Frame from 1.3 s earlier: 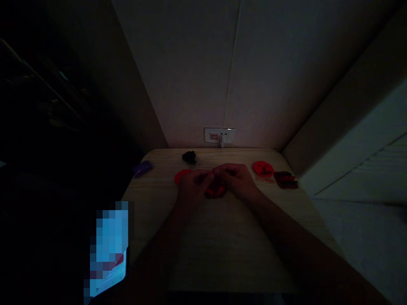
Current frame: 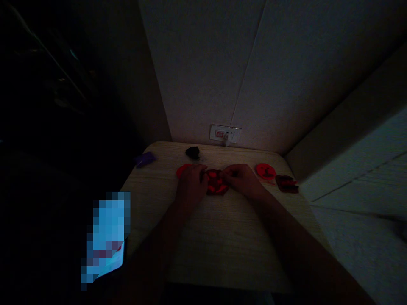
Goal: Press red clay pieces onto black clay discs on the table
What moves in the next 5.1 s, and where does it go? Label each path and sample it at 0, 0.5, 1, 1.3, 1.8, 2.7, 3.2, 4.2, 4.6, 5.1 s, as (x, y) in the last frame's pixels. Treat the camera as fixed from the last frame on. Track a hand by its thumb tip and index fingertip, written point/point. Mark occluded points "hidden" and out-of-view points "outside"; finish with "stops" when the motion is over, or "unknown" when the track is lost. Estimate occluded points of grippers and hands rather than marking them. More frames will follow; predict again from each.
red and dark flower-shaped disc: (217, 182) (217, 179) (219, 177) (219, 174) (218, 173) (220, 176) stops
flat plain red disc: (183, 171) (183, 171) hidden hidden hidden hidden hidden (191, 167) (203, 171) (208, 173)
left hand: (205, 174)/(209, 168) (205, 173)/(209, 169) (208, 169)/(206, 163) (207, 168)/(204, 161) (206, 167)/(203, 161) (208, 168)/(205, 162) (206, 166)/(202, 162) (196, 165)/(193, 158) (210, 166)/(205, 159) (216, 170)/(215, 165)
right hand: (221, 175)/(220, 179) (221, 172)/(223, 167) (222, 169)/(224, 170) (220, 169)/(221, 173) (219, 176)/(219, 173) (220, 169)/(220, 173) (221, 167)/(221, 172) (223, 164)/(221, 166) (228, 162)/(224, 161) (215, 173)/(214, 170)

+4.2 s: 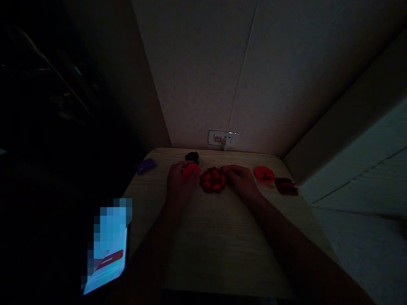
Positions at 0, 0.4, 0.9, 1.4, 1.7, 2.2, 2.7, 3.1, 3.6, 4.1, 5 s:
flat plain red disc: (190, 172) (203, 176) (207, 178) (207, 177) (208, 178) (187, 171) hidden hidden hidden (185, 175) (185, 175)
left hand: (195, 170)/(193, 163) (209, 171)/(204, 164) (214, 174)/(214, 170) (212, 171)/(211, 169) (214, 173)/(213, 170) (191, 165)/(185, 162) (201, 174)/(199, 173) (202, 177)/(201, 176) (204, 174)/(204, 173) (206, 170)/(204, 170) (206, 169)/(204, 170)
right hand: (222, 168)/(220, 170) (226, 166)/(222, 166) (214, 178)/(213, 174) (216, 175)/(215, 174) (214, 177)/(213, 174) (223, 167)/(224, 168) (220, 171)/(219, 168) (219, 173)/(216, 172) (217, 179)/(214, 176) (219, 178)/(215, 176) (216, 174)/(219, 174)

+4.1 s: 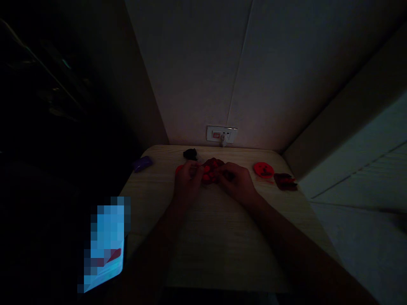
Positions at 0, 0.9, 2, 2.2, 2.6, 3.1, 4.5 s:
red and dark flower-shaped disc: (213, 171) (215, 172) (214, 171) (215, 172) (218, 174) (220, 178) (222, 179)
left hand: (204, 166)/(202, 167) (204, 166)/(202, 167) (215, 172)/(210, 165) (216, 172)/(211, 165) (217, 176)/(213, 166) (216, 172)/(216, 171) (217, 174)/(216, 170)

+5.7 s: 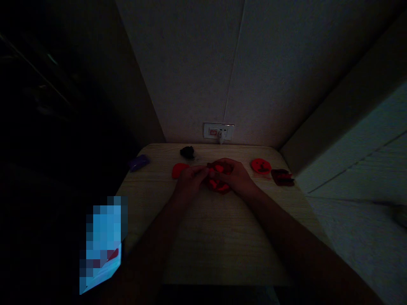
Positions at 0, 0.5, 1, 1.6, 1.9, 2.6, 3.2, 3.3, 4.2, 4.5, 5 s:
red and dark flower-shaped disc: (220, 178) (216, 174) (214, 170) (213, 165) (209, 163) (209, 165) (209, 157) (202, 163) (206, 167) (206, 165) (210, 168)
left hand: (212, 169)/(212, 171) (212, 170)/(210, 167) (215, 171)/(211, 165) (211, 168)/(207, 162) (215, 174)/(206, 160) (216, 179)/(206, 161) (197, 157)/(203, 158) (191, 154)/(204, 156) (213, 173)/(208, 161) (213, 179)/(207, 158) (208, 166)/(210, 162)
right hand: (210, 176)/(212, 165) (213, 171)/(214, 164) (214, 168)/(214, 162) (211, 178)/(213, 158) (214, 174)/(213, 162) (214, 170)/(214, 165) (218, 164)/(215, 157) (210, 173)/(205, 165) (211, 173)/(211, 166) (213, 173)/(212, 169) (216, 165)/(216, 169)

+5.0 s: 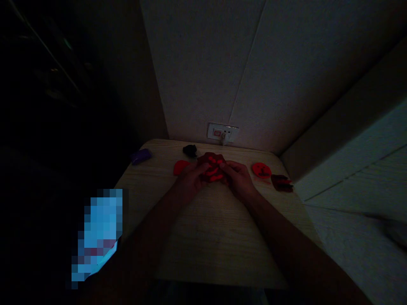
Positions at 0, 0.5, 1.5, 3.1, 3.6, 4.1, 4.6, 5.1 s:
red and dark flower-shaped disc: (212, 168) (212, 178) (175, 154) (207, 173) stops
small black discs: (189, 151) (189, 151) (189, 151) (191, 143) (191, 154) (191, 159) (191, 164) (194, 161)
left hand: (211, 164)/(213, 161) (215, 167)/(213, 165) (169, 147)/(169, 144) unknown
right hand: (220, 164)/(219, 169) (216, 169)/(217, 176) (223, 163)/(219, 167) (191, 149)/(192, 143) (196, 162)/(194, 155) (198, 157)/(201, 164) (193, 162)/(199, 166) (195, 159)/(196, 159)

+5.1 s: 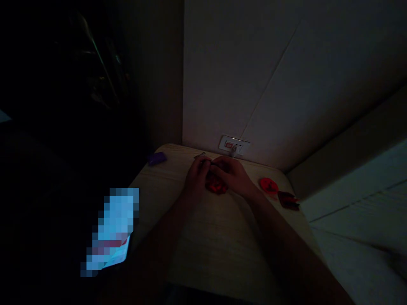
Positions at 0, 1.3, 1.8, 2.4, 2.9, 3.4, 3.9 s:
small black discs: (210, 169) (203, 170) (207, 176) (195, 167) (203, 164) (207, 162) (209, 162)
small black disc: hidden (219, 171) (223, 169) (240, 162) (248, 156) (241, 158) (238, 158)
right hand: (210, 167)/(210, 168) (208, 173)/(208, 175) (210, 173)/(209, 171) (234, 151)/(235, 153) (244, 144)/(245, 147) (241, 144)/(237, 151) (236, 147)/(235, 151)

